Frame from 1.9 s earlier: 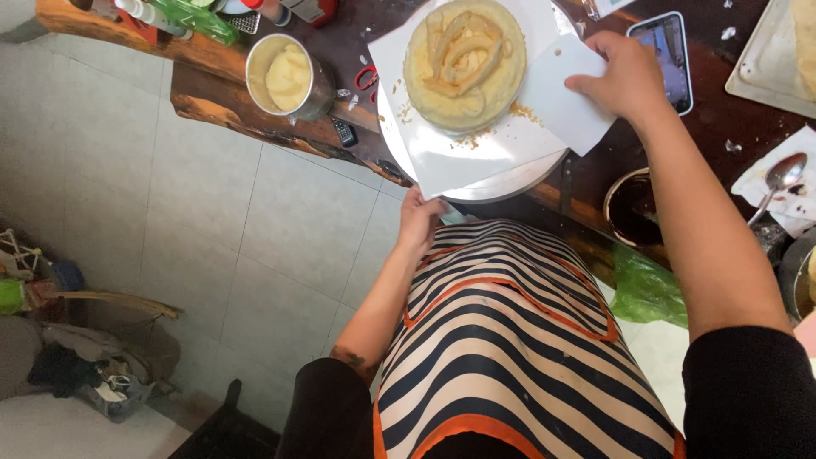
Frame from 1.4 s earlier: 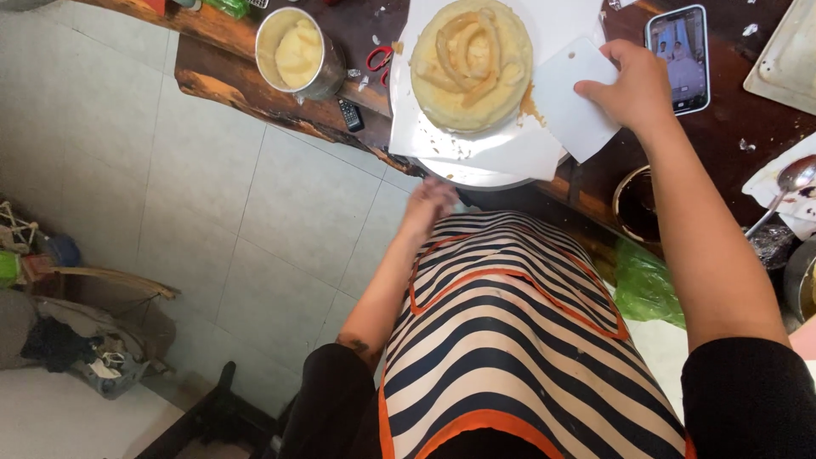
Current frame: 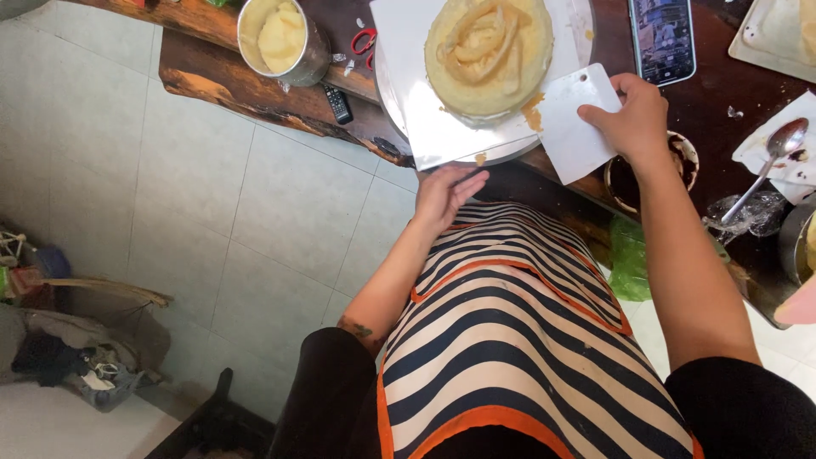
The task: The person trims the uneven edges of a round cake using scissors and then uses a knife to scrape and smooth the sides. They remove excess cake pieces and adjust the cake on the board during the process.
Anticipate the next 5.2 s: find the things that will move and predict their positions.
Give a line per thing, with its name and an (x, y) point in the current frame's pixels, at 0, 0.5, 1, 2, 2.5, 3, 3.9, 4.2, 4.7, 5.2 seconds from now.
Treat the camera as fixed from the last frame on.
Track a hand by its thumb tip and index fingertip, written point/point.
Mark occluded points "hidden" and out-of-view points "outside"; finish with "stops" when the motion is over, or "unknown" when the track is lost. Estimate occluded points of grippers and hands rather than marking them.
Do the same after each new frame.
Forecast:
white plastic scraper: (581, 124) (549, 154) (553, 171) hidden hidden hidden (593, 84) (591, 112) (579, 131) (554, 152)
clump of cake crumbs: (532, 113) (507, 139) (505, 157) hidden hidden hidden hidden hidden hidden hidden
left hand: (460, 169)/(464, 170) (490, 170)/(501, 165) (478, 170)/(493, 167) (444, 178)/(446, 176) (457, 171)/(450, 164) (461, 163)/(444, 171) (457, 170)/(459, 173) (483, 191)/(487, 194) (445, 123)/(436, 100) (463, 123)/(456, 118)
right hand: (581, 113)/(600, 92) (555, 141)/(573, 122) (554, 159)/(561, 140) unknown

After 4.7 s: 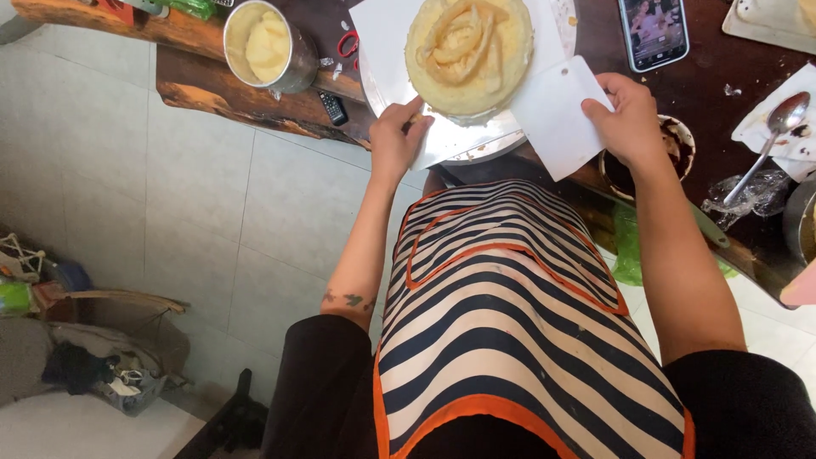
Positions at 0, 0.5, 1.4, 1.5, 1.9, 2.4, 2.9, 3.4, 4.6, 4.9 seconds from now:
white plastic scraper: (565, 117) (541, 140) (588, 114) (584, 119) (560, 134) (548, 147) (518, 158) (505, 164) (537, 173) (533, 173)
left hand: (428, 119)/(418, 96) (446, 117)/(439, 113) (442, 125)/(431, 110) (447, 124)/(432, 110) (441, 121)/(434, 118) (445, 148)/(444, 136) (462, 149)/(465, 131) (468, 145)/(464, 136) (477, 165)/(475, 144) (476, 164)/(483, 150)
right hand: (585, 102)/(584, 85) (560, 127)/(559, 110) (613, 101)/(615, 83) (605, 107)/(606, 92) (581, 124)/(583, 108) (570, 137)/(571, 123) (538, 148)/(539, 134) (525, 156)/(523, 143) (559, 163)/(559, 150) (550, 163)/(546, 151)

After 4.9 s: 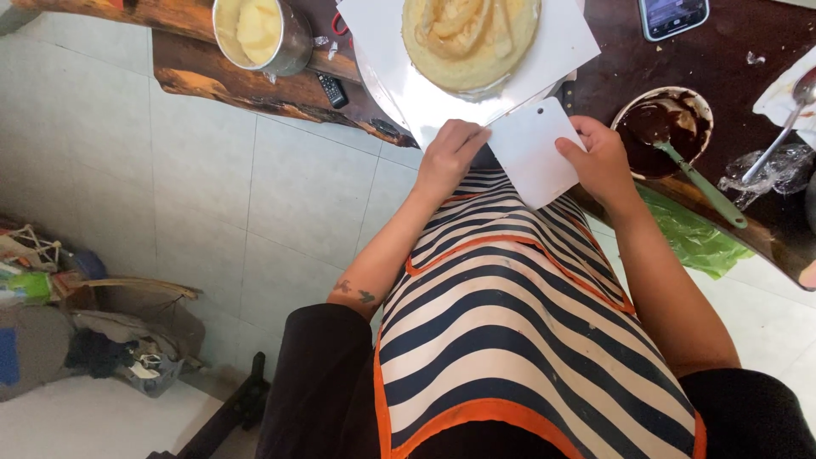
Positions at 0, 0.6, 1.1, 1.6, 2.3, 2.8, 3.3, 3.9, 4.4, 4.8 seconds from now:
white plastic scraper: (539, 152) (596, 62) outside outside hidden hidden hidden hidden hidden hidden
long knife with dark handle: (567, 94) hidden hidden hidden hidden (582, 113) (525, 149) (461, 139) (459, 125) (466, 119)
left hand: (478, 144)/(485, 129) (502, 58)/(512, 31) outside outside (412, 160)/(419, 145) (440, 167)/(444, 131) (430, 133)/(427, 104) (414, 115)/(410, 94) (414, 114)/(405, 91) (414, 113)/(404, 91)
right hand: (558, 141)/(554, 128) (640, 40)/(630, 11) outside outside (535, 119)/(563, 82) (566, 167)/(565, 151) (546, 231)/(554, 213) (501, 185)/(489, 161) (505, 175)/(494, 155) (513, 169)/(504, 148)

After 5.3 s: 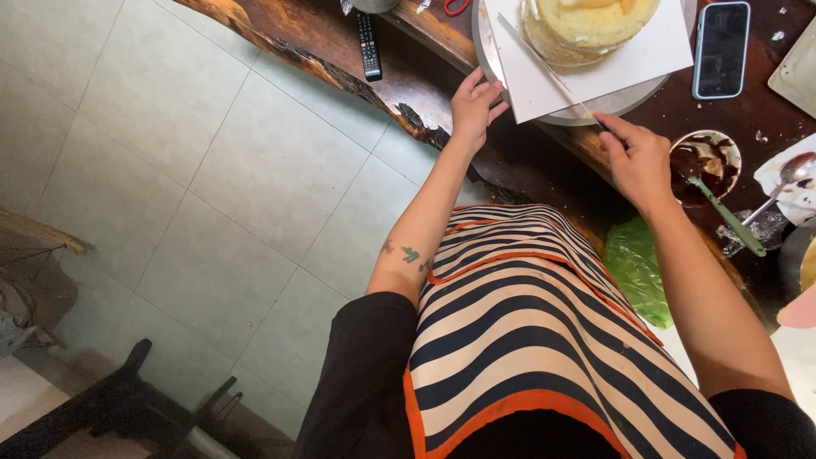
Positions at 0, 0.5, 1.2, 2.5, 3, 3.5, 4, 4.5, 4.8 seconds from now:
long knife with dark handle: (565, 89) (571, 93) (572, 93) (583, 108) (584, 103) (579, 94) (572, 91) (579, 90) (575, 85)
round layered crepe cake: (588, 11) (588, 11) (585, 18) (588, 29) (596, 34) (596, 33) (604, 30) stops
white square cake board: (584, 31) (583, 32) (588, 36) (587, 44) (582, 49) stops
left hand: (498, 83)/(488, 64) (507, 81)/(502, 65) (522, 87)/(516, 79) (542, 95)/(530, 93) (528, 84)/(515, 87) (531, 85)/(519, 87) (543, 92)/(531, 98) stops
right hand: (604, 137)/(602, 116) (613, 140)/(610, 120) (616, 149)/(611, 127) (616, 157)/(613, 137) (624, 157)/(621, 136) (620, 144)/(615, 125) (609, 144)/(606, 126) (615, 149)/(613, 126) (604, 137)/(602, 116)

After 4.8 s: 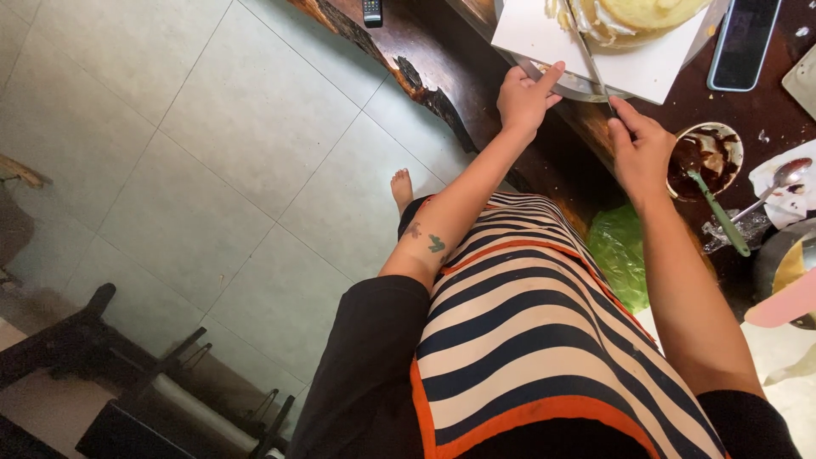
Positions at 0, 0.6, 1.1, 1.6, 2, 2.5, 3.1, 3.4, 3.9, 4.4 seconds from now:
long knife with dark handle: (594, 64) (596, 67) (594, 60) (598, 68) (610, 70) (609, 62) (603, 60) (609, 65) (621, 59) (620, 62)
round layered crepe cake: (639, 8) (646, 2) outside (649, 5) (655, 6) (660, 3) outside outside outside outside
white square cake board: (611, 28) (614, 25) (620, 22) (620, 25) (627, 24) (630, 23) (633, 19) (640, 19) (645, 18) (648, 13)
left hand: (560, 63)/(546, 71) (566, 65)/(552, 74) (575, 70)/(558, 83) (585, 77)/(569, 86) (564, 66)/(543, 61) (565, 71)/(544, 68) (575, 77)/(558, 73) (591, 93)/(579, 89) (583, 87)/(569, 87) (594, 88)/(578, 91)
right hand: (615, 124)/(617, 101) (620, 135)/(621, 111) (612, 131)/(618, 106) (616, 141)/(621, 116) (628, 140)/(634, 114) (625, 125)/(631, 98) (620, 122)/(624, 96) (626, 133)/(630, 108) (640, 122)/(644, 96) (642, 131)/(644, 105)

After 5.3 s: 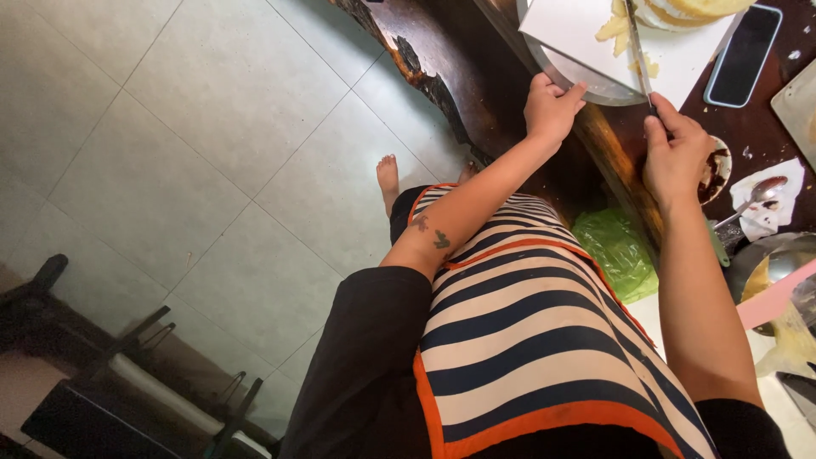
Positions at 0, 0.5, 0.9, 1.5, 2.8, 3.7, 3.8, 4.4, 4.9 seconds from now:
long knife with dark handle: (641, 61) (641, 62) (642, 61) (640, 56) (632, 51) (649, 69) (653, 64) (624, 73) (683, 80)
round layered crepe cake: (691, 5) (691, 0) outside (687, 4) (673, 6) outside stops
white square cake board: (648, 26) (646, 21) (649, 21) (649, 23) (660, 21) outside stops
round metal cake turntable: (631, 18) (630, 15) (630, 18) (628, 20) (628, 19) outside stops
small cake trimming: hidden hidden hidden hidden hidden (595, 23) (595, 23) (603, 24) outside
left hand: (582, 83)/(563, 79) (599, 96)/(583, 90) (590, 87)/(574, 85) (593, 90)/(580, 89) (603, 105)/(588, 93) (598, 83)/(585, 55) (619, 80)/(599, 32) (614, 38)/(605, 7) outside
right hand: (651, 127)/(656, 102) (654, 130)/(656, 105) (653, 139)/(659, 111) (646, 120)/(655, 93) (638, 109)/(646, 82) (655, 141)/(661, 117) (653, 138)/(658, 112) (635, 147)/(627, 115) (673, 162)/(670, 130)

